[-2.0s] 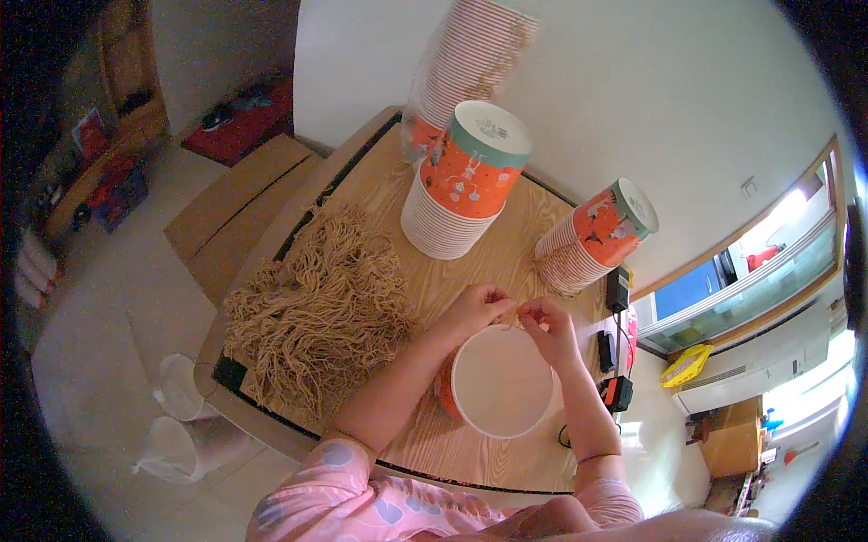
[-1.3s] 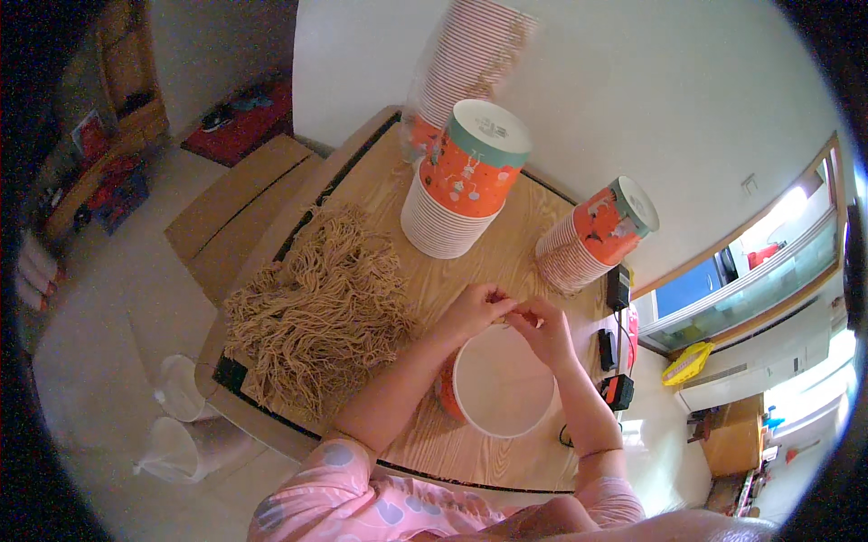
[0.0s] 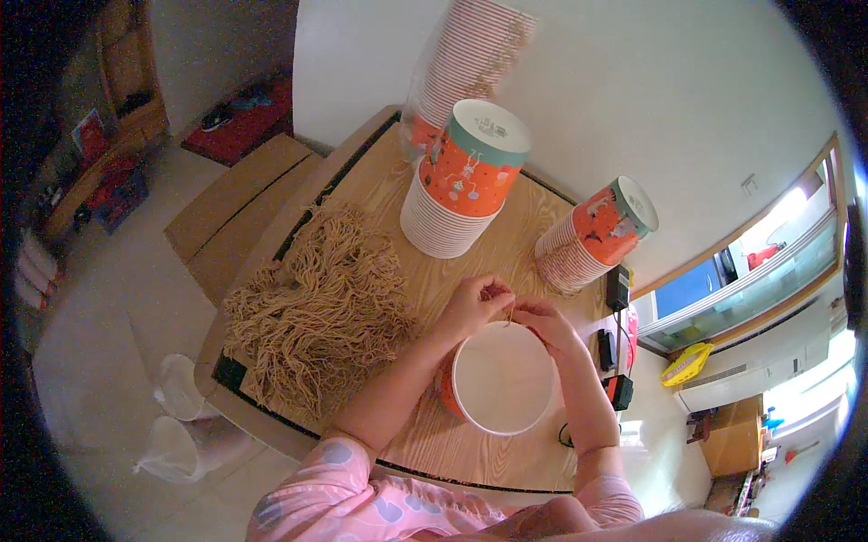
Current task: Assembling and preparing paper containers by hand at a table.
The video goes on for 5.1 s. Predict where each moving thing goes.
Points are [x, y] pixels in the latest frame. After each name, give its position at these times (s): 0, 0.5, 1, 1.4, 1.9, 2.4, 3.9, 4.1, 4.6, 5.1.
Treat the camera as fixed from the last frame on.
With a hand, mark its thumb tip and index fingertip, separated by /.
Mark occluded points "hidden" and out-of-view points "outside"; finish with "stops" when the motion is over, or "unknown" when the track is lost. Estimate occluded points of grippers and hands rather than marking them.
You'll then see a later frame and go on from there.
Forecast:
left hand: [512, 298]/[507, 297] [505, 293]/[500, 292] [501, 285]/[495, 284] [502, 285]/[497, 284] [501, 286]/[497, 284] [498, 287]/[496, 282] [498, 290]/[496, 288] [501, 291]/[499, 289] [497, 288]/[494, 287] [494, 292]/[490, 288]
right hand: [516, 312]/[511, 311] [512, 314]/[507, 311] [509, 310]/[503, 309] [508, 304]/[500, 307] [507, 301]/[503, 302] [499, 315]/[496, 314] [507, 317]/[504, 310] [504, 310]/[503, 303] [496, 314]/[490, 309] [505, 311]/[505, 307]

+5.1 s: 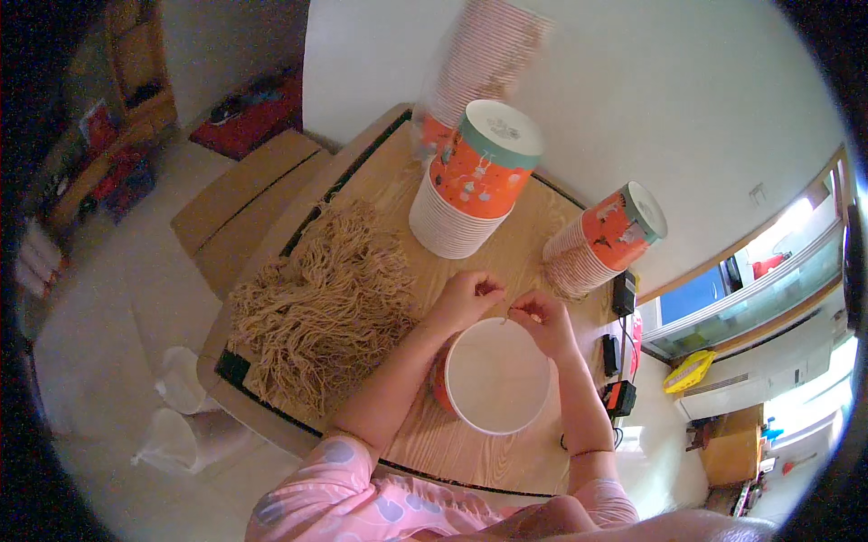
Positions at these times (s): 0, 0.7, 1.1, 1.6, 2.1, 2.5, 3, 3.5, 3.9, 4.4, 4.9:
left hand: [500, 294]/[496, 290] [501, 301]/[497, 297] [503, 302]/[497, 298] stops
right hand: [511, 313]/[511, 310] [519, 312]/[516, 305] [516, 310]/[516, 303] [518, 306]/[520, 295] [516, 306]/[521, 282] stops

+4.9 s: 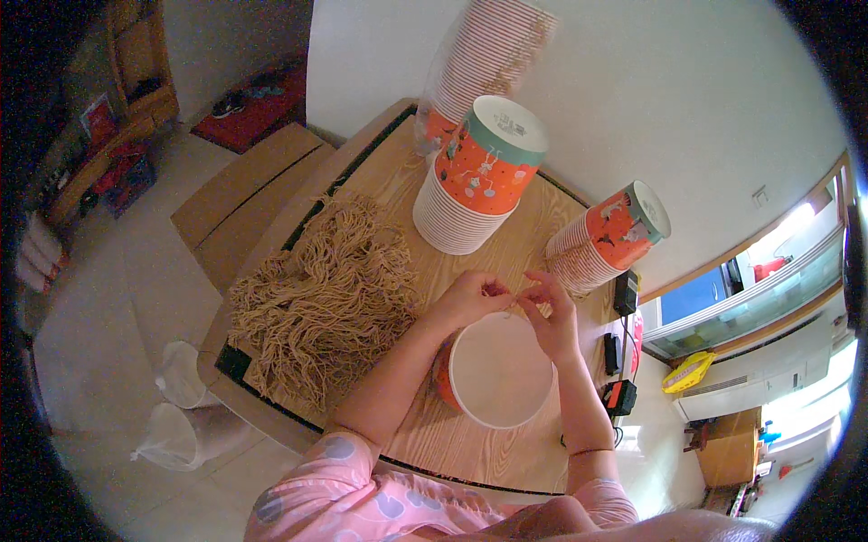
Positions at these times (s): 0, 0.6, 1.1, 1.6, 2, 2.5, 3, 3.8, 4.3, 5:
orange paper bucket with white interior: [498, 370] [498, 369] [501, 373] [472, 471] [469, 499] [474, 504] stops
tan twine handle string: [513, 302] [514, 303] [519, 308] [499, 410] [493, 440] [498, 448] stops
left hand: [510, 302]/[505, 296] [510, 301]/[507, 298] [513, 308]/[509, 303] [500, 409]/[501, 408] [491, 440]/[490, 440] [492, 448]/[492, 443] [494, 445]/[494, 442] [492, 436]/[490, 435] stops
right hand: [523, 303]/[529, 275] [527, 302]/[529, 292] [521, 306]/[519, 304] [504, 410]/[504, 407] [499, 444]/[498, 437] [509, 448]/[512, 446] [509, 450]/[514, 447] [512, 447]/[514, 445] [516, 447]/[521, 443] [517, 442]/[515, 436]

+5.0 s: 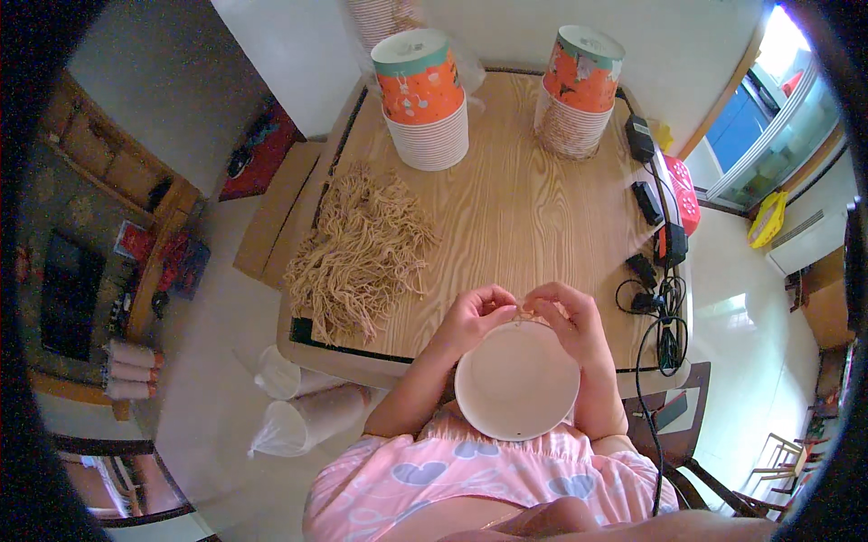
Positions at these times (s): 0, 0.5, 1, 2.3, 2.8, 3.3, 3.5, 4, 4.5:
left hand: [514, 309]/[514, 307] [517, 309]/[518, 305] [518, 311]/[519, 308] [514, 303]/[516, 305] [513, 303]/[512, 307] [505, 296]/[508, 297] [503, 290]/[505, 292] [504, 284]/[504, 284] [505, 291]/[505, 293]

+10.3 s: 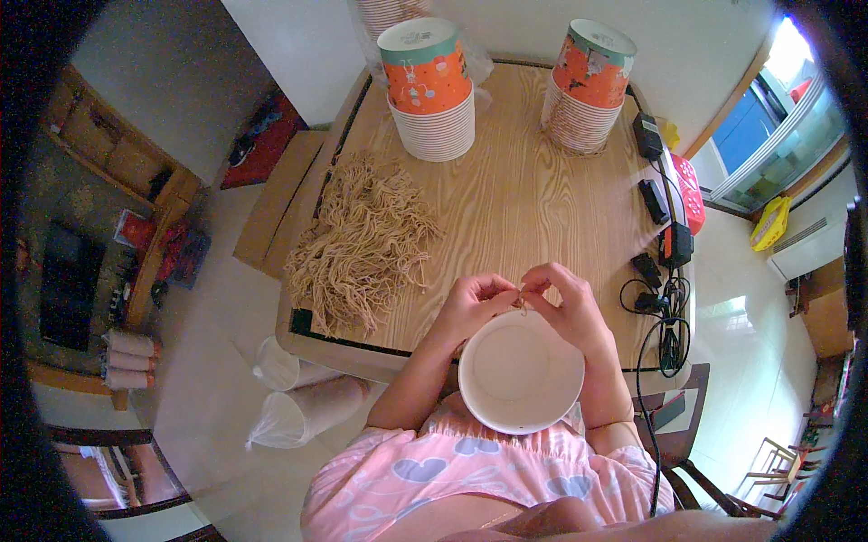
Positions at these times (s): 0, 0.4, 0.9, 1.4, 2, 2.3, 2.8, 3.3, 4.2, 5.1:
left hand: [517, 298]/[517, 294] [520, 302]/[518, 297] [520, 299]/[517, 279] stops

